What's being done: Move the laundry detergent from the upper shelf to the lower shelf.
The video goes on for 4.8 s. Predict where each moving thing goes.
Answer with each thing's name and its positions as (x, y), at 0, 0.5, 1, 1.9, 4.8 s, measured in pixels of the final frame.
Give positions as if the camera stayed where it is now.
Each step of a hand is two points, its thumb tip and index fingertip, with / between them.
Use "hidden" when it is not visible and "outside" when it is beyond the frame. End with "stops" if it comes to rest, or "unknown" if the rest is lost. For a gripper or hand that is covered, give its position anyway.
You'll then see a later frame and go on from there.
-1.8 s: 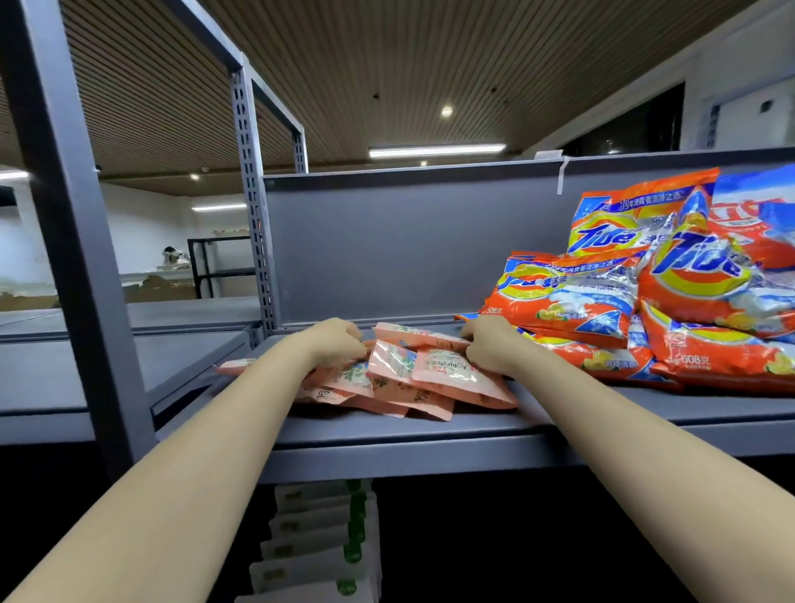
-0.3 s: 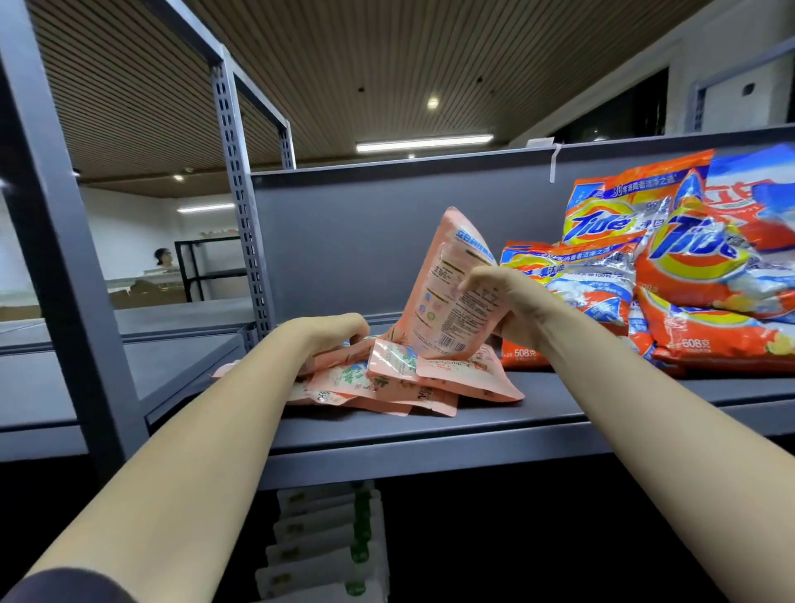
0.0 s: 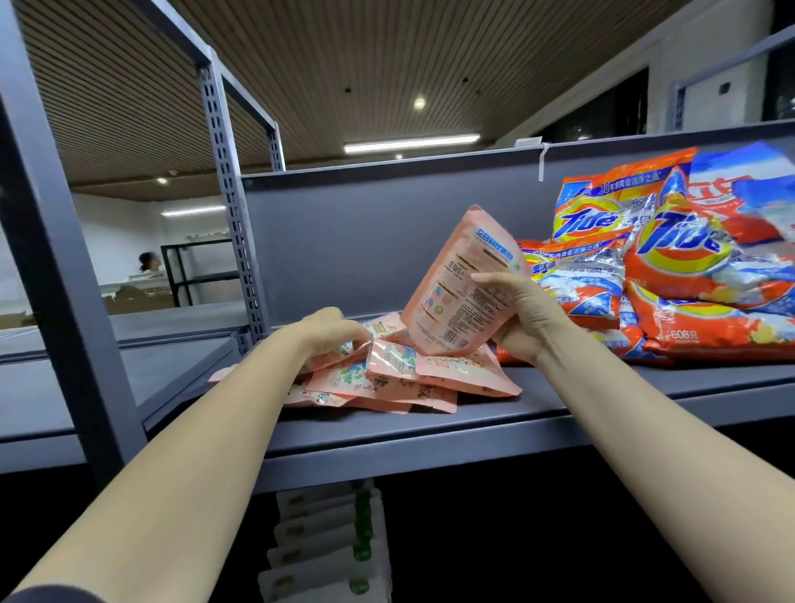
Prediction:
pink detergent pouch: (463, 286) (468, 278) (532, 400) (549, 532) (424, 428)
pink detergent pouch: (358, 341) (328, 320) (313, 375) (455, 536) (436, 465)
left hand: (369, 341)/(352, 339) (322, 326)/(319, 330) (323, 408)/(324, 380) (432, 535)/(436, 527) (438, 478)/(428, 474)
right hand: (467, 284)/(469, 265) (474, 298)/(467, 286) (565, 397)/(535, 410) (566, 523)/(554, 505) (454, 475)/(454, 470)

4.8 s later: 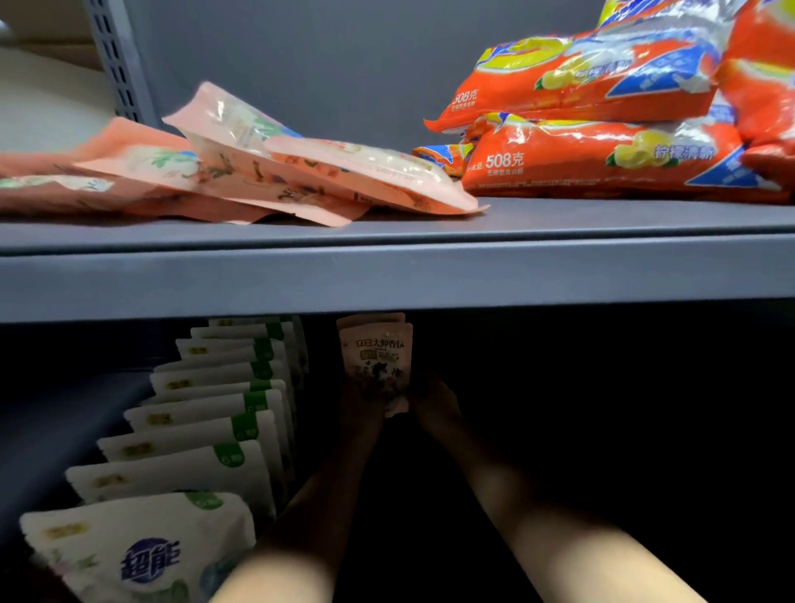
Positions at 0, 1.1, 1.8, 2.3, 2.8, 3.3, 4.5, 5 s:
pink detergent pouch: (379, 174) (379, 174) (396, 126) outside (548, 14) (447, 13) (600, 423) (539, 481)
pink detergent pouch: (255, 155) (255, 155) (350, 171) (342, 207) (336, 204) (321, 62) (110, 286) (369, 511)
left hand: (379, 379)/(371, 374) (211, 41)/(179, 193) (295, 133)/(287, 130) (358, 166)/(289, 175) (363, 162)/(322, 155) outside/(312, 13) unknown
right hand: (399, 377)/(404, 373) (503, 182)/(501, 239) (471, 115)/(466, 138) outside outside outside (712, 410)/(678, 380) (579, 484)/(551, 440)

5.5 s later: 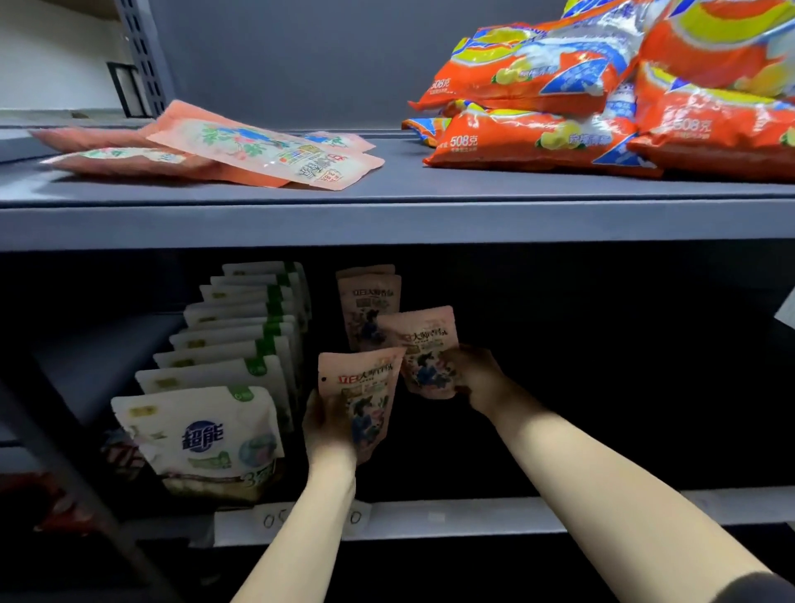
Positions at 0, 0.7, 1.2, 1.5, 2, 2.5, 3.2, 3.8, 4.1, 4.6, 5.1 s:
pink detergent pouch: (422, 352) (367, 303) (367, 289) stops
pink detergent pouch: (360, 398) (362, 360) (368, 336) stops
pink detergent pouch: (263, 149) (263, 149) (263, 149) (263, 149) (263, 149) (263, 149) (263, 149) (301, 164) (277, 107) outside outside
pink detergent pouch: (333, 142) (333, 142) (333, 142) (333, 142) (333, 142) (333, 142) (333, 142) (333, 142) (317, 154) (290, 173) (318, 187)
left hand: (331, 397)/(341, 384) (346, 350)/(350, 340) (368, 371)/(366, 356) (367, 366)/(352, 354) (359, 353)/(347, 351) (389, 372)/(368, 385) (254, 141)/(241, 113) (278, 138)/(308, 140) (279, 69)/(259, 69) outside outside
right hand: (443, 360)/(436, 357) (383, 329)/(378, 331) (370, 370)/(381, 346) (379, 351)/(389, 346) (396, 359)/(408, 344) (453, 372)/(446, 332) (367, 175)/(377, 130) (346, 170)/(370, 196) (387, 155)/(375, 172) (297, 138)/(285, 121) (291, 149)/(307, 135)

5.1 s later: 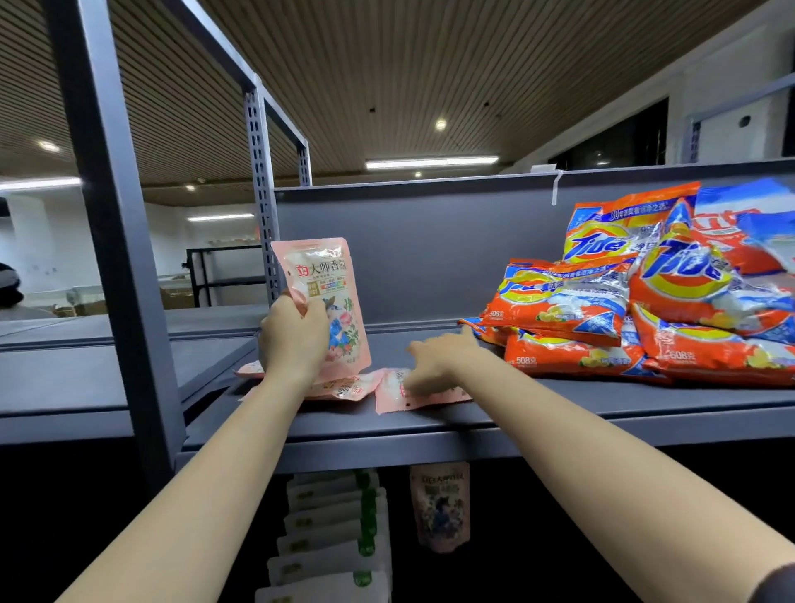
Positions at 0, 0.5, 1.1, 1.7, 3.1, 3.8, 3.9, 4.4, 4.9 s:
pink detergent pouch: (323, 311) (337, 322) (363, 392) (463, 568) (451, 533) stops
pink detergent pouch: (416, 389) (461, 382) (537, 431) (558, 545) (444, 478) stops
left hand: (310, 298)/(315, 303) (311, 310)/(320, 311) (321, 394)/(347, 416) (424, 548)/(444, 570) (425, 524)/(440, 519) (438, 550)/(420, 537) (437, 549)/(415, 542) (483, 580)/(474, 597) (411, 456)/(405, 477)
right hand: (412, 377)/(412, 357) (450, 368)/(471, 365) (553, 415)/(546, 405) (586, 545)/(575, 527) (480, 518)/(478, 514) (460, 546)/(467, 536) (467, 550)/(475, 535) (528, 577)/(510, 535) (524, 545)/(500, 511)

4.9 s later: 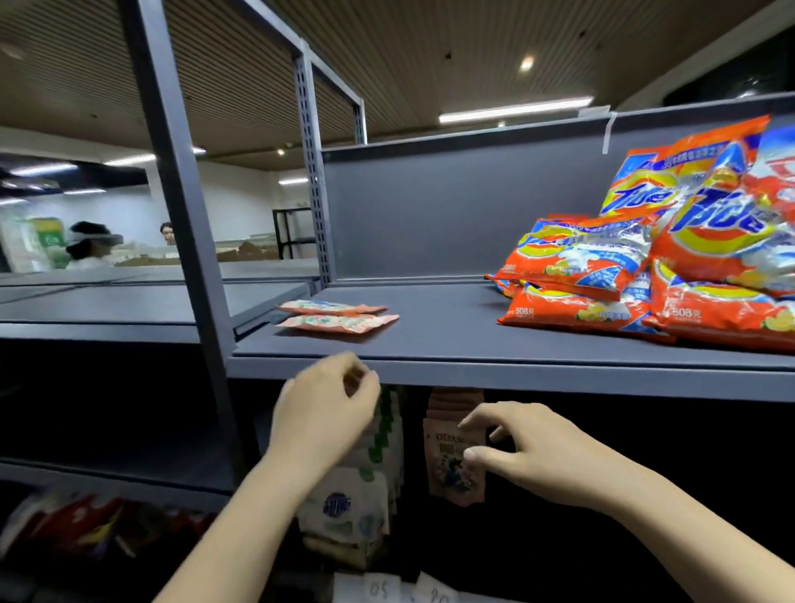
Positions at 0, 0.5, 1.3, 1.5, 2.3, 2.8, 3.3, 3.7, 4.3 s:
pink detergent pouch: (338, 323) (338, 323) (379, 319) (401, 318) (422, 281) (474, 310) (502, 469) (503, 510) (452, 459)
pink detergent pouch: (332, 308) (353, 309) (362, 308) (373, 315) (350, 292) (342, 311) (425, 478) (440, 522) (438, 522)
left hand: (375, 369)/(372, 384) (327, 295)/(332, 299) (330, 303)/(335, 308) (357, 309)/(347, 313) (321, 273)/(322, 276) (312, 294)/(314, 303) (399, 458)/(404, 461) (416, 505)/(422, 500) (418, 499)/(417, 490)
right hand: (460, 448)/(454, 425) (388, 322)/(398, 334) (429, 299)/(427, 298) (458, 291)/(456, 286) (429, 267)/(420, 259) (495, 284)/(480, 296) (521, 449)/(502, 442) (521, 489)/(524, 482) (462, 463)/(459, 463)

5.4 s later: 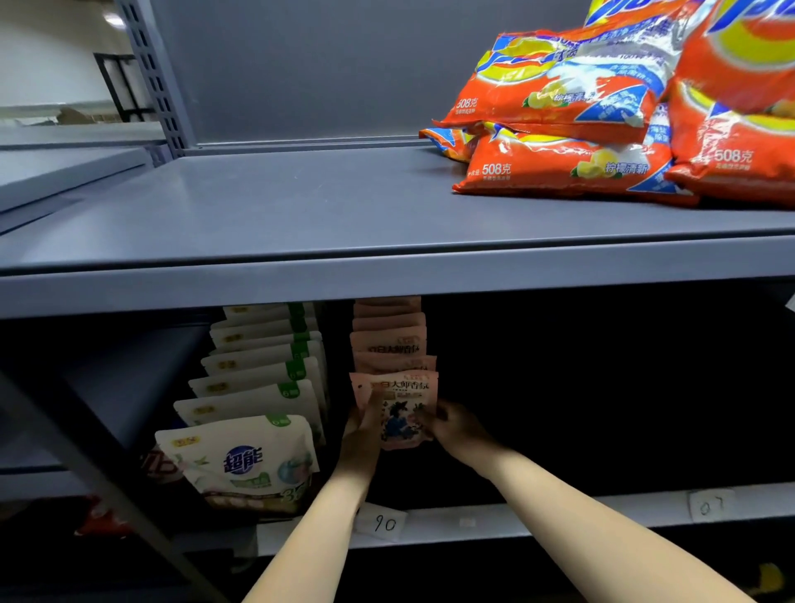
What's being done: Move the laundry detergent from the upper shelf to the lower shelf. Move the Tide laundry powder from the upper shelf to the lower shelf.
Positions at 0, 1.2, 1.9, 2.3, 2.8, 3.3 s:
orange Tide powder bag: (556, 85) (556, 85) (556, 85) (560, 85) (540, 97) (534, 98)
orange Tide powder bag: (739, 50) (739, 50) (739, 50) (739, 50) (761, 63) (783, 56)
left hand: (382, 379)/(377, 390) (444, 421)/(428, 438) (637, 20)/(582, 30) (530, 38)/(478, 76) (522, 44)/(470, 95) (521, 76)/(497, 92)
right hand: (415, 407)/(417, 400) (511, 404)/(500, 364) (776, 99)/(760, 110) outside outside outside

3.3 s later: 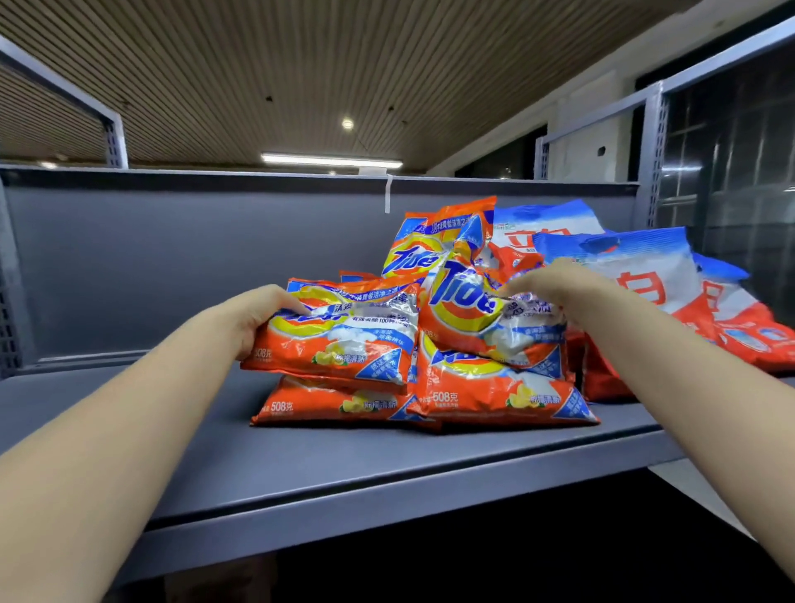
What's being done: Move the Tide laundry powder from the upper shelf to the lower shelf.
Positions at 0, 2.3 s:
orange Tide powder bag: (488, 311) (533, 544)
right hand: (497, 293)/(523, 288) (548, 509)/(536, 501)

